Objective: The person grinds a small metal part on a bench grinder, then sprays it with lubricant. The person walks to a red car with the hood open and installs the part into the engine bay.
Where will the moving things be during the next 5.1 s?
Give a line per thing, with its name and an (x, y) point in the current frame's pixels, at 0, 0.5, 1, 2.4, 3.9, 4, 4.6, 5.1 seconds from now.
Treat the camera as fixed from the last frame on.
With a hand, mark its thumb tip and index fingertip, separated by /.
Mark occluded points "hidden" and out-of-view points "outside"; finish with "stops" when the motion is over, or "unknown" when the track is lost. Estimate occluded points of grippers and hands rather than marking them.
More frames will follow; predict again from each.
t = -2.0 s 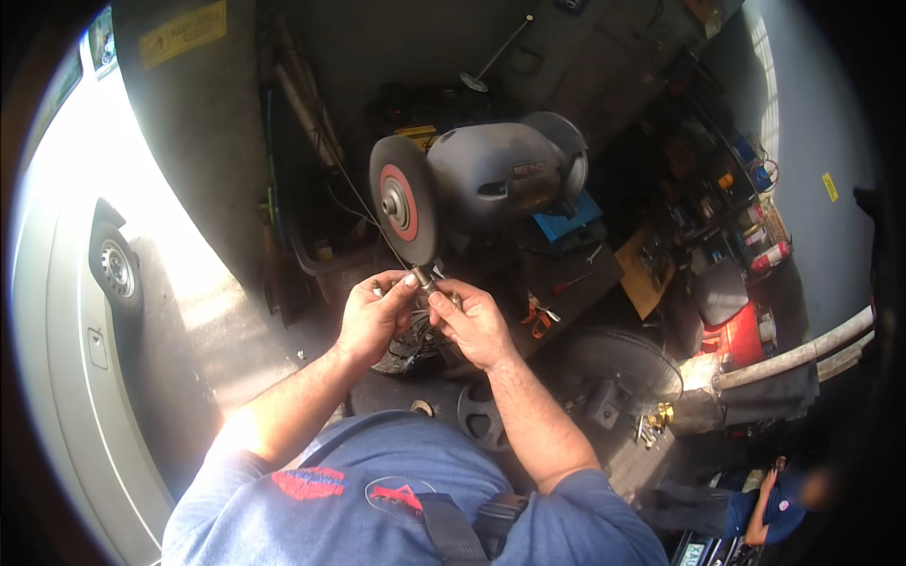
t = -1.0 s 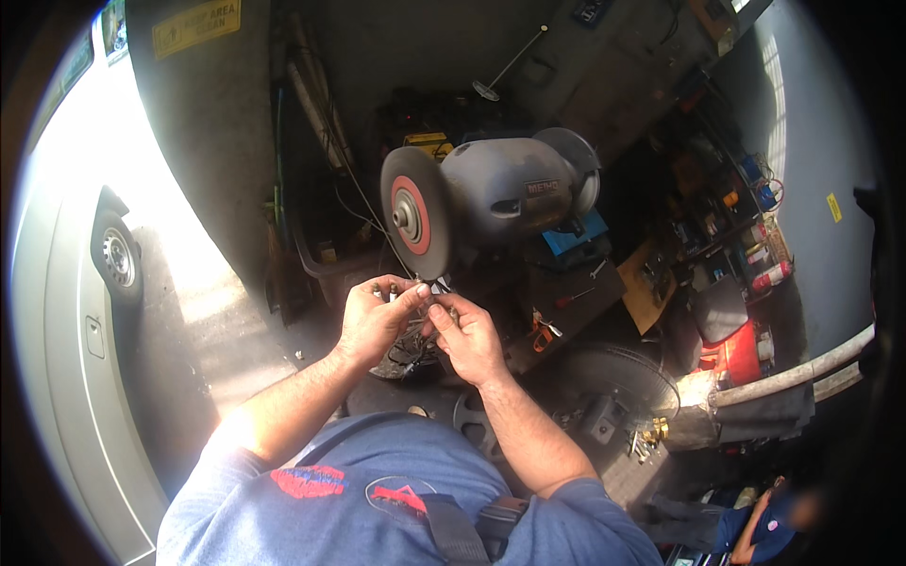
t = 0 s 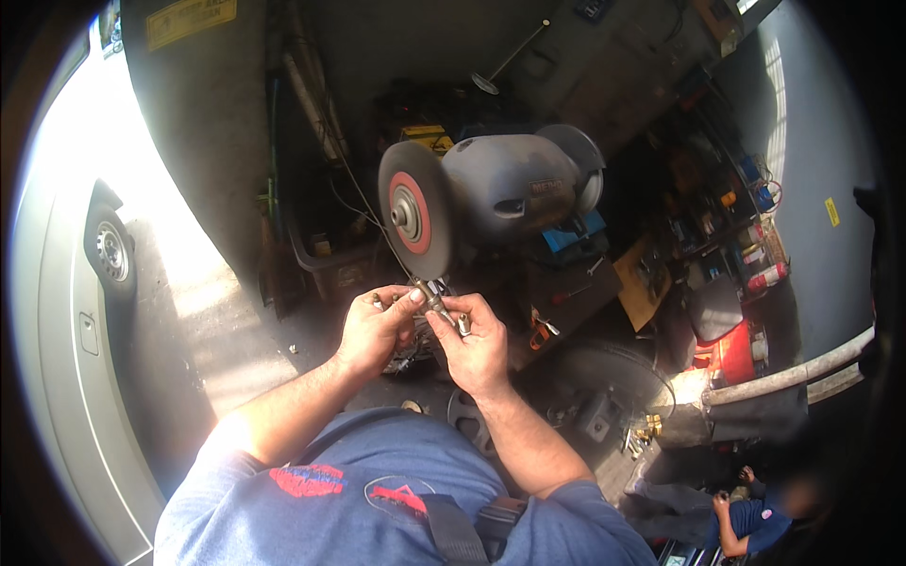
spark plug with white insulator: (433, 301) (429, 292) (448, 304) (436, 292) (433, 299) (434, 300) (452, 317) (436, 290)
dirty spark plug: (463, 324) (463, 315) (478, 331) (481, 305) hidden hidden (494, 338) (482, 309)
pair of spark plugs: (381, 303) (379, 292) (393, 303) (387, 302) (386, 311) (387, 312) (399, 321) (389, 304)
left hand: (419, 291)/(422, 299) (418, 284)/(417, 294) (437, 300)/(437, 307) (429, 295)/(428, 298) (426, 299)/(425, 300) (427, 301)/(426, 301) (446, 316)/(451, 311) (429, 296)/(431, 294)
right hand: (434, 316)/(441, 305) (430, 305)/(437, 301) (449, 322)/(456, 313) (454, 296)/(444, 295) (452, 292)/(449, 326) (453, 292)/(450, 326) (462, 326)/(461, 323) (455, 298)/(448, 309)

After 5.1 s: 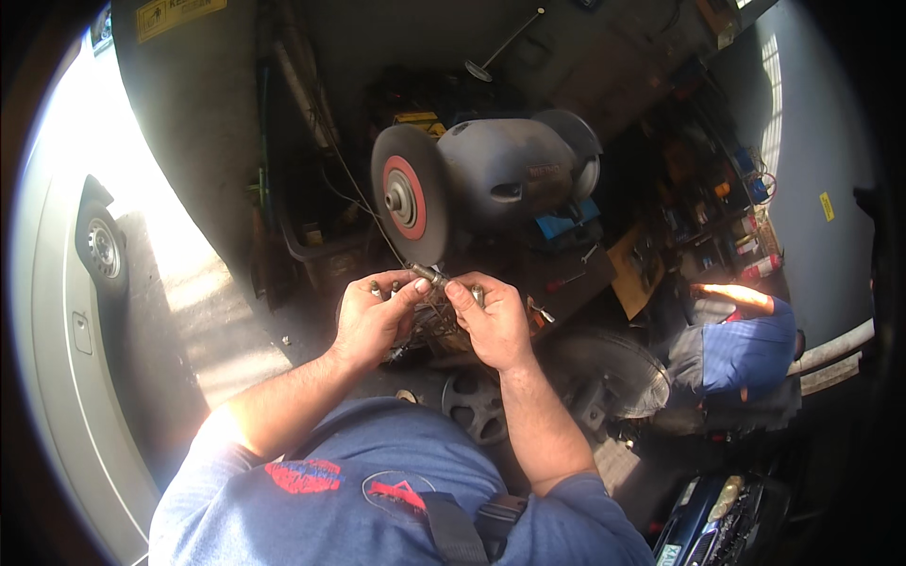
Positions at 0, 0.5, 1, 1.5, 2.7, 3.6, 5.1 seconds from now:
spark plug with white insulator: (432, 277) (433, 279) (487, 341) hidden (420, 311) (405, 264) (407, 265)
dirty spark plug: (478, 296) (504, 330) (536, 372) hidden (469, 327) (451, 290) (444, 290)
pair of spark plugs: (384, 291) (383, 283) (426, 335) hidden (381, 330) (373, 286) (375, 290)
left hand: (425, 283)/(426, 281) (427, 280)/(421, 282) (475, 345)/(488, 322) (478, 376)/(468, 366) (413, 314)/(412, 316) (404, 272)/(403, 272) (407, 273)/(407, 275)
right hand: (451, 284)/(444, 296) (454, 272)/(447, 303) (490, 359)/(503, 349) (509, 334)/(471, 344) (440, 330)/(437, 316) (425, 274)/(414, 281) (421, 278)/(414, 272)

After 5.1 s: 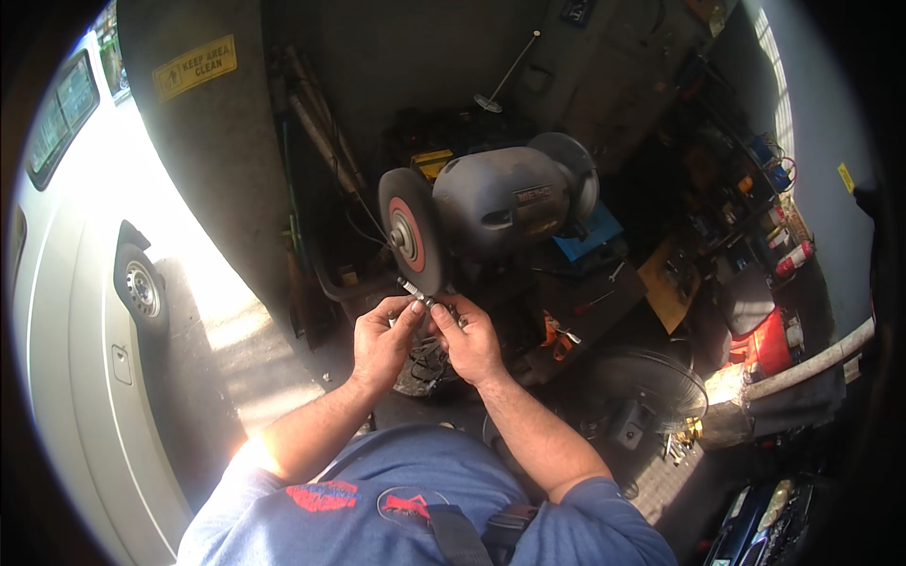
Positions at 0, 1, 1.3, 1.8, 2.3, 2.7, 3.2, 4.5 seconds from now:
spark plug with white insulator: (420, 297) (436, 319) (423, 310) (425, 301) (437, 314) (427, 303) (431, 309) (435, 309)
dirty spark plug: (457, 318) (460, 326) (460, 329) (472, 333) (483, 338) (467, 326) hidden hidden
pair of spark plugs: (392, 321) (412, 333) (394, 323) (400, 322) (410, 329) (394, 325) (399, 323) (401, 320)
left hand: (420, 304)/(422, 306) (444, 324)/(438, 329) (430, 313)/(429, 313) (429, 306)/(434, 310) (445, 322)/(444, 326) (422, 312)/(429, 313) (431, 314)/(433, 316) (434, 306)/(439, 309)
right hand: (434, 308)/(428, 303) (455, 326)/(446, 341) (435, 322)/(430, 320) (444, 312)/(439, 322) (456, 326)/(450, 336) (441, 317)/(434, 329) (449, 323)/(441, 335) (457, 322)/(445, 332)

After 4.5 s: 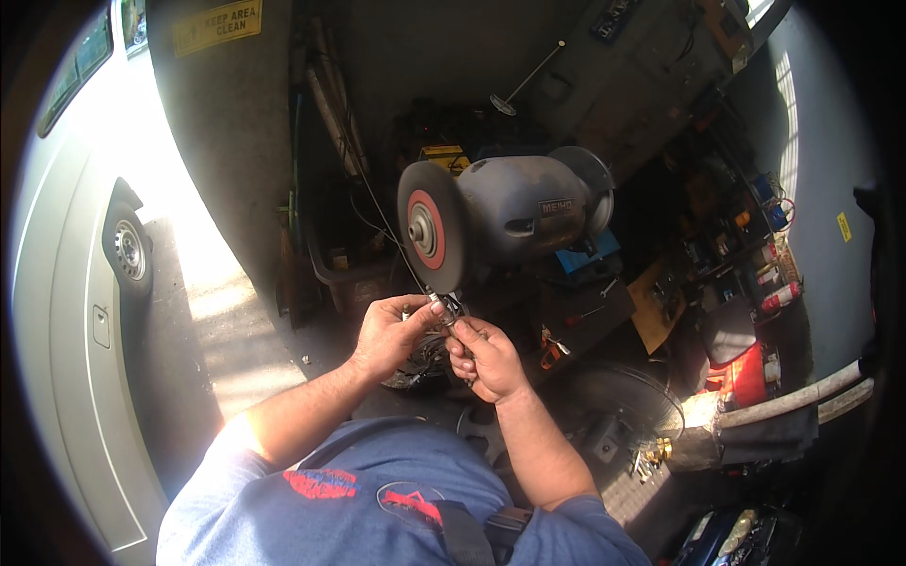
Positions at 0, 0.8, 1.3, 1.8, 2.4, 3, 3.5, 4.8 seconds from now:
spark plug with white insulator: (440, 307) (448, 353) (435, 322) (435, 303) stops
dirty spark plug: hidden (483, 352) (475, 342) (466, 328) (473, 334) (473, 331) hidden hidden
left hand: (441, 305)/(443, 308) (454, 357)/(443, 366) (426, 320)/(427, 314) (426, 298)/(423, 305) (437, 304)/(432, 312) stops
right hand: (461, 322)/(447, 331) (463, 347)/(455, 336) (450, 335)/(449, 329) (443, 317)/(439, 309) (450, 324)/(447, 316) (450, 321)/(447, 319) (455, 312)/(446, 321) (452, 312)/(445, 324)

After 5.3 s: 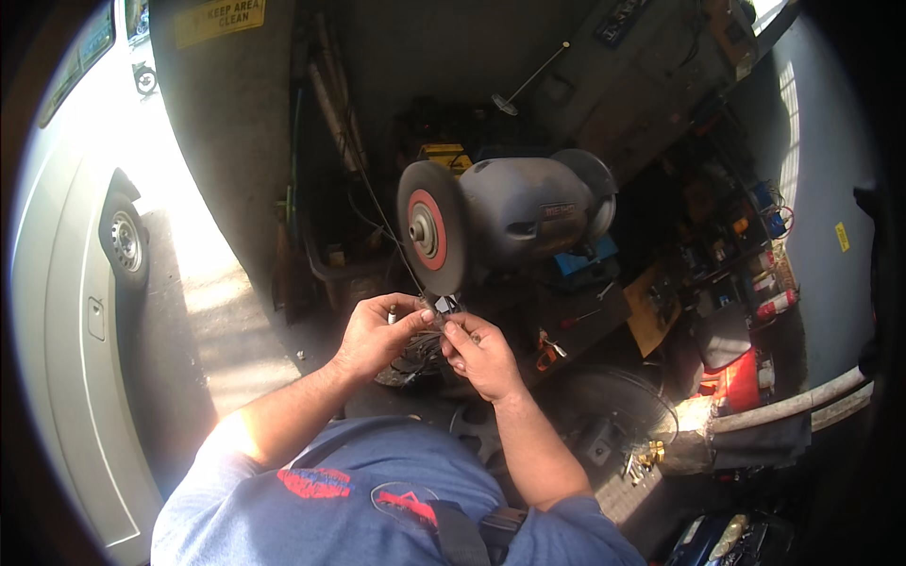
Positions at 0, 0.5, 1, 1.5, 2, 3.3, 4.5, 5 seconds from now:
spark plug with white insulator: (436, 317) (432, 298) (449, 320) (435, 305) (451, 335) (439, 318) (438, 317) (447, 352)
pair of spark plugs: (391, 316) (388, 301) (405, 319) (389, 305) (408, 324) (402, 305) (404, 302) (411, 334)
left hand: (431, 311)/(426, 313) (425, 298)/(423, 304) (440, 317)/(435, 321) (428, 296)/(425, 304) (444, 320)/(442, 323) (442, 305)/(428, 311) (444, 306)/(426, 313) (452, 351)/(435, 348)
right hand: (447, 324)/(439, 329) (444, 309)/(435, 318) (460, 327)/(450, 339) (453, 309)/(436, 323) (459, 335)/(447, 349) (447, 324)/(431, 329) (449, 320)/(437, 326) (472, 330)/(441, 338)

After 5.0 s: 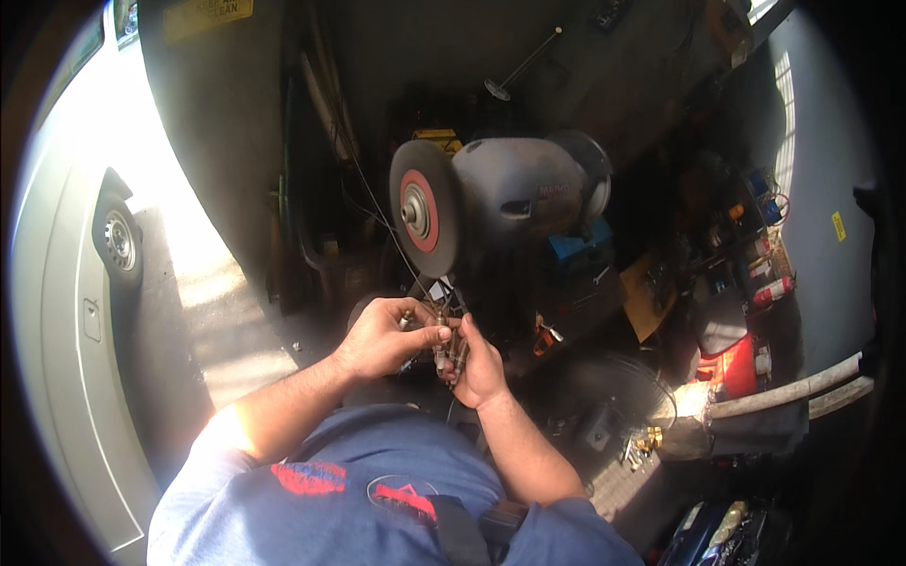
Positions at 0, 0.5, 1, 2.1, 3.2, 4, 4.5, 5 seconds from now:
spark plug with white insulator: (442, 337) (420, 351) (420, 355) (435, 366) (419, 297) (419, 273) stops
dirty spark plug: (460, 357) (435, 374) (444, 373) hidden (459, 322) (455, 303) stops
pair of spark plugs: (405, 320) (399, 328) hidden (409, 347) hidden hidden hidden hidden
left hand: (447, 336)/(430, 334) (423, 328)/(426, 339) (419, 329)/(439, 344) (434, 346)/(428, 360) (409, 304)/(414, 297) (418, 281)/(412, 271) (412, 278)/(410, 271) (410, 274)/(412, 270)
right hand: (467, 314)/(436, 324) (454, 321)/(420, 337) (464, 322)/(427, 335) (459, 322)/(441, 338) (427, 316)/(428, 314) (426, 293)/(428, 288) (433, 290)/(431, 288) (437, 287)/(434, 289)

